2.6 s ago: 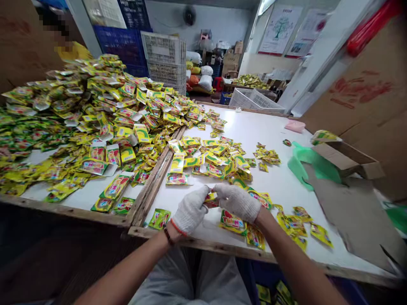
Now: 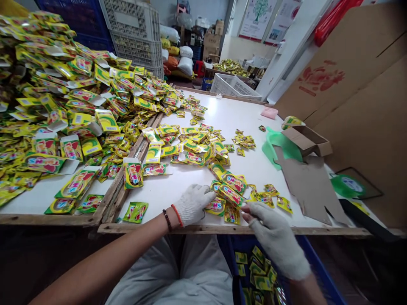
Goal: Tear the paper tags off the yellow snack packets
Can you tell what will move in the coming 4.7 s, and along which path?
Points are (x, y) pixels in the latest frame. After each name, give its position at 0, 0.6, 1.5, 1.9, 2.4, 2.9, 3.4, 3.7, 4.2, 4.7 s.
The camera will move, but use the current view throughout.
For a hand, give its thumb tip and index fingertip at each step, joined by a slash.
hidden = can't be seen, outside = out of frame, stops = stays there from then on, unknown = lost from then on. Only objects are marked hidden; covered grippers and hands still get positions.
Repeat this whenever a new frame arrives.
yellow snack packet: (216, 206) (209, 201) (203, 197) (194, 210) (176, 209) (182, 211) (182, 211) (180, 214) hidden hidden
yellow snack packet: (229, 194) (216, 188) (212, 191) (210, 193) (210, 193) (210, 193) (210, 193) (210, 193) (212, 195) (196, 210)
left hand: (204, 209)/(215, 199) (161, 198)/(164, 186) (196, 203)/(199, 195) (192, 203)/(193, 192) (175, 200)/(167, 190) (180, 198)/(182, 187) (180, 197)/(182, 200) (176, 209)/(178, 216) (212, 200)/(215, 182) (189, 201)/(190, 190)
right hand: (246, 213)/(240, 210) (219, 210)/(213, 194) (213, 201)/(220, 186) (203, 204)/(198, 196) (182, 198)/(177, 193) (191, 196)/(188, 188) (186, 197)/(181, 198) (187, 210)/(179, 204) (249, 208)/(254, 222) (205, 201)/(205, 194)

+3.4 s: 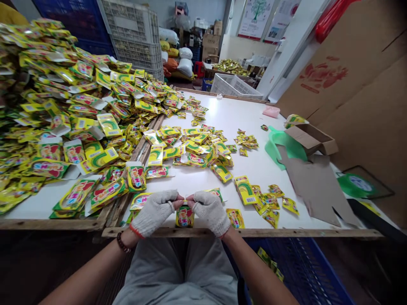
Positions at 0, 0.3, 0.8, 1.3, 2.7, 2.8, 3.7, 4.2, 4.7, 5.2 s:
yellow snack packet: (214, 196) (214, 196) (216, 198) (199, 213) (251, 237) hidden hidden hidden hidden hidden
yellow snack packet: (245, 190) (245, 190) (245, 190) (245, 190) (245, 190) (246, 189) (195, 211) (189, 216) stops
left hand: (183, 201)/(185, 204) (179, 213)/(182, 220) (215, 202)/(218, 184) (192, 204)/(193, 193) (190, 203)/(192, 193) (191, 202)/(193, 196) (190, 206)/(192, 199) (184, 202)/(185, 205) (186, 199)/(184, 206) (185, 201)/(182, 210)
right hand: (189, 200)/(184, 201) (191, 214)/(182, 207) (255, 211)/(260, 226) (209, 203)/(208, 196) (235, 200)/(242, 214) (248, 189)/(254, 199) (206, 207)/(207, 201) (196, 203)/(190, 202) (194, 200)/(189, 203) (196, 203)/(190, 205)

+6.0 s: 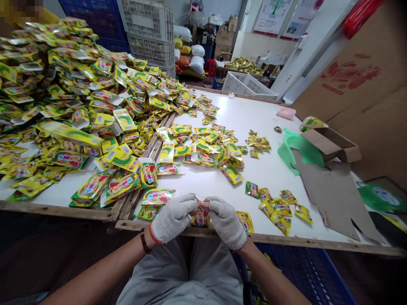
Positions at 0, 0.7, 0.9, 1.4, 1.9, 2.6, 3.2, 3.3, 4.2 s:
yellow snack packet: (232, 174) (224, 179) (211, 204) (203, 215) (203, 216) (220, 215) hidden hidden hidden
yellow snack packet: hidden hidden (218, 171) (218, 171) (218, 171) (218, 171) (221, 168) (225, 180) (202, 217)
left hand: (193, 212)/(204, 209) (201, 200)/(200, 192) (208, 194)/(201, 184) (201, 206)/(201, 206) (204, 201)/(204, 206) (200, 204)/(202, 194) (221, 181)/(231, 178) (221, 184)/(229, 178) (201, 201)/(202, 188)
right hand: (211, 210)/(199, 205) (227, 186)/(229, 175) (222, 202)/(214, 197) (213, 206)/(209, 204) (210, 202)/(203, 202) (230, 203)/(222, 207) (218, 182)/(219, 176) (223, 185)/(225, 176) (209, 196)/(206, 191)

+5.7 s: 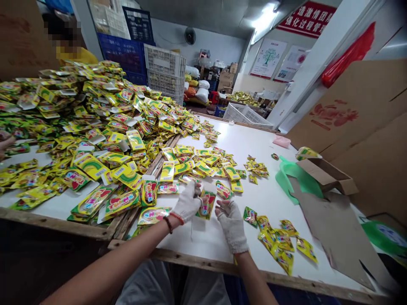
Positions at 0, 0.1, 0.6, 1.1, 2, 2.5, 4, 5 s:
yellow snack packet: (205, 204) (203, 214) (197, 235) (198, 239) (270, 289) hidden hidden hidden
yellow snack packet: (224, 191) (224, 191) (224, 191) (224, 191) (225, 188) (230, 200) (206, 233) hidden
yellow snack packet: (188, 180) (188, 180) (188, 180) (188, 180) (188, 180) (188, 180) (188, 180) (205, 220)
left hand: (205, 197)/(202, 188) (202, 206)/(201, 197) (195, 219)/(197, 211) (199, 219)/(197, 222) (218, 198)/(224, 198) (223, 196)/(226, 196) (202, 237)/(203, 239) (204, 212)/(202, 211)
right hand: (216, 208)/(221, 204) (210, 209)/(215, 206) (206, 220)/(205, 218) (207, 220)/(202, 217) (251, 241)/(261, 256) (230, 211)/(234, 210) (213, 241)/(201, 227) (214, 217)/(217, 208)

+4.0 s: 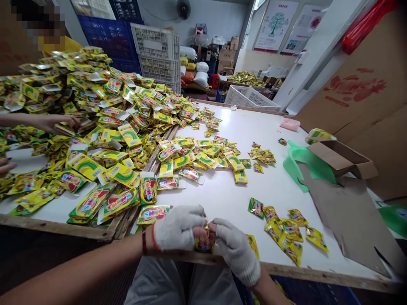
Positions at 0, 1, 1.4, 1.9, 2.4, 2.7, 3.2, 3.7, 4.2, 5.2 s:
yellow snack packet: (191, 175) (208, 213) (203, 231) (199, 234) (200, 236) (199, 238) (204, 234) hidden hidden hidden
yellow snack packet: hidden hidden hidden hidden hidden hidden hidden (186, 179) (200, 229) (197, 236)
left hand: (204, 236)/(206, 237) (207, 207)/(204, 205) (202, 222)/(202, 212) (195, 224)/(198, 222) (199, 220)/(200, 224) (195, 231)/(198, 234) (190, 188)/(186, 185) (182, 179)/(182, 174) (197, 218)/(196, 209) (195, 222)/(191, 230)
right hand: (216, 237)/(203, 225) (217, 211)/(220, 202) (214, 224)/(210, 216) (207, 220)/(206, 205) (206, 221)/(201, 218) (208, 228)/(200, 224) (218, 227)/(206, 217) (236, 222)/(231, 215) (209, 223)/(209, 212) (206, 223)/(199, 224)

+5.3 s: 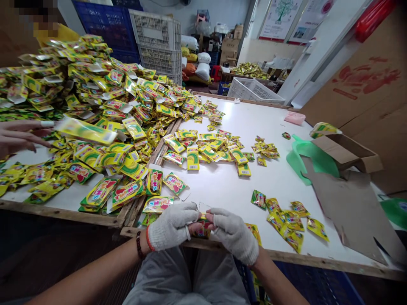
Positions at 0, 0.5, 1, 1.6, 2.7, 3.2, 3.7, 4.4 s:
yellow snack packet: (193, 158) (195, 173) (197, 185) (183, 184) (183, 184) (183, 184) (192, 187) (209, 214)
left hand: (201, 225)/(197, 229) (207, 162)/(194, 151) (210, 163)/(205, 157) (203, 207)/(197, 195) (201, 205)/(201, 203) (199, 218)/(201, 218) (197, 195)/(196, 180) (205, 205)/(202, 194)
right hand: (211, 224)/(200, 219) (268, 216)/(273, 231) (214, 205)/(210, 200) (216, 209)/(218, 201) (209, 206)/(205, 203) (210, 221)/(202, 213) (261, 210)/(265, 222) (214, 211)/(217, 197)

